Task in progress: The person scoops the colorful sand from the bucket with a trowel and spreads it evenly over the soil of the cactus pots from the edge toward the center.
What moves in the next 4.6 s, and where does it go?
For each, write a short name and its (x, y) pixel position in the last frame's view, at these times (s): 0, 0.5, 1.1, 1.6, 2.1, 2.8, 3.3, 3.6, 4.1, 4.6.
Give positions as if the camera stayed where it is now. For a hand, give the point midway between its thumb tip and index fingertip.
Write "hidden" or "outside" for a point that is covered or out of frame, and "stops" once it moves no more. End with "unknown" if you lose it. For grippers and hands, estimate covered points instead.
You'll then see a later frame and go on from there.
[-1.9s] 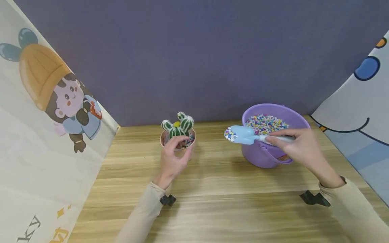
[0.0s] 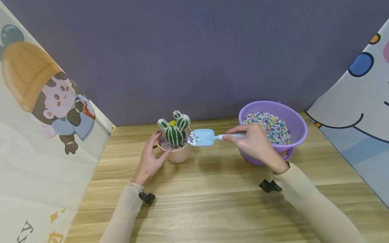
light blue trowel: (209, 138) (205, 137) (201, 137) (202, 136) (200, 137) (199, 140) (198, 140) (197, 142) (197, 143) (202, 140)
right hand: (227, 136) (220, 135) (214, 134) (212, 133) (211, 134) (210, 137) (209, 137) (207, 138) (209, 139) (215, 137)

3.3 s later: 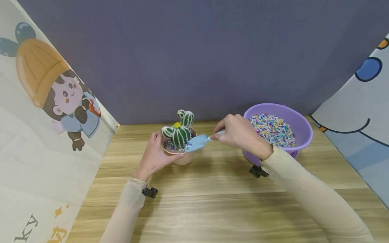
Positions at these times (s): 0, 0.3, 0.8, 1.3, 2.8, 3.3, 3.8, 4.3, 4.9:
light blue trowel: (202, 140) (202, 142) (202, 143) (206, 140) (248, 117) (267, 116) (272, 121) (269, 126) (268, 127)
left hand: (175, 143) (177, 144) (176, 144) (167, 135) (230, 136) (246, 134) (257, 130) (261, 131) (261, 131)
right hand: (213, 138) (212, 139) (213, 139) (220, 137) (271, 117) (291, 117) (297, 120) (291, 124) (290, 124)

